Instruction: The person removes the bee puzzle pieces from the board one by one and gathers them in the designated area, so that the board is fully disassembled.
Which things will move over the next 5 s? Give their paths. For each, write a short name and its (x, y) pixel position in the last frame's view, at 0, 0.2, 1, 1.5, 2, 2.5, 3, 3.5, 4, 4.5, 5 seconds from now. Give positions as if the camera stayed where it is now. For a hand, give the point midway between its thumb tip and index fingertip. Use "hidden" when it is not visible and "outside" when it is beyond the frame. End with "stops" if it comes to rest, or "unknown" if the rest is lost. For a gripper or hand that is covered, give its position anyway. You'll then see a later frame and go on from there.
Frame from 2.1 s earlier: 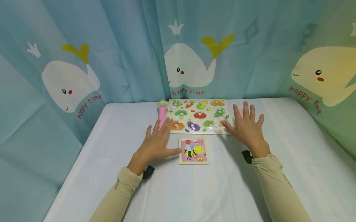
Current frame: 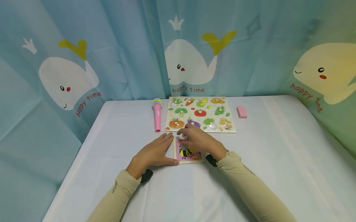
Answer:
pink corner jigsaw piece with red patch: (179, 142) (179, 142) (179, 142) (178, 142) (178, 142) (178, 142) (177, 142) (178, 141) (179, 139) (190, 136) (206, 132)
right hand: (185, 141) (184, 143) (185, 144) (184, 143) (186, 141) (186, 139) (185, 139) (185, 139) (188, 135) (199, 132) (214, 128)

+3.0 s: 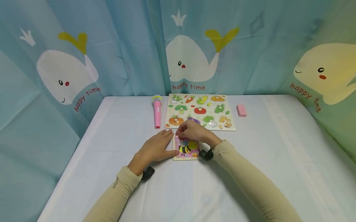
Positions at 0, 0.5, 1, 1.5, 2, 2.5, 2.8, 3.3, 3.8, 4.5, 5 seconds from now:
pink corner jigsaw piece with red patch: (178, 139) (178, 138) (179, 137) (190, 133) (206, 129) (224, 125) (232, 125) (244, 126) (247, 125) stops
right hand: (185, 136) (185, 136) (188, 133) (199, 129) (214, 126) (232, 122) (241, 122) (252, 122) (256, 123) (257, 119) (241, 115)

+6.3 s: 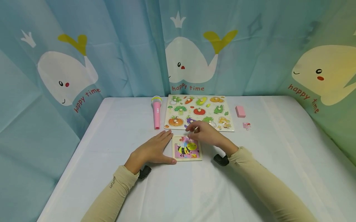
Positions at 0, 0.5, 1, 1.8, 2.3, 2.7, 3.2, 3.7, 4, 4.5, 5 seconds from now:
pink edge jigsaw piece with red and blue patches: (185, 140) (185, 140) (185, 140) (185, 139) (184, 139) (185, 138) (193, 136) (205, 134) (215, 133) (228, 128) (241, 125)
right hand: (194, 134) (190, 141) (190, 143) (191, 137) (191, 137) (193, 136) (201, 133) (213, 132) (223, 130) (237, 126) (249, 123)

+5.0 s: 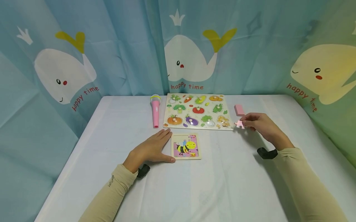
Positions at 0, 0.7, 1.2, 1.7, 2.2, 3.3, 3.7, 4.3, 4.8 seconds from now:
pink edge jigsaw piece with red and blue patches: (240, 124) (251, 123) (256, 123) stops
right hand: (248, 122) (260, 120) (265, 120) (266, 122) (267, 123) (254, 110) (241, 112) (221, 120) (208, 129)

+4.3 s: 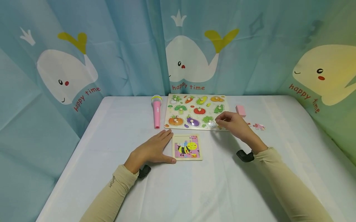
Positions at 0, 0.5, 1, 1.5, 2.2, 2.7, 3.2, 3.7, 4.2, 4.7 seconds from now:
pink corner jigsaw piece with yellow tab: (194, 139) (194, 139) (194, 139) (194, 139) (194, 139) (193, 139) (193, 138) (196, 136) (207, 130) (222, 123)
right hand: (223, 121) (209, 130) (202, 137) (198, 142) (198, 143) (199, 141) (199, 137) (204, 134) (215, 127) (230, 120)

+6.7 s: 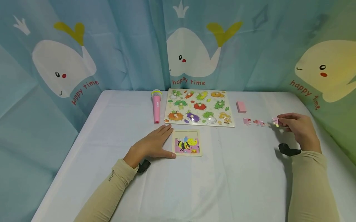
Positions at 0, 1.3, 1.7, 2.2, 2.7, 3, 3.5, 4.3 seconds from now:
right hand: (285, 118) (277, 110) (261, 104) (232, 107) (205, 122) (196, 129) (190, 136) (188, 137)

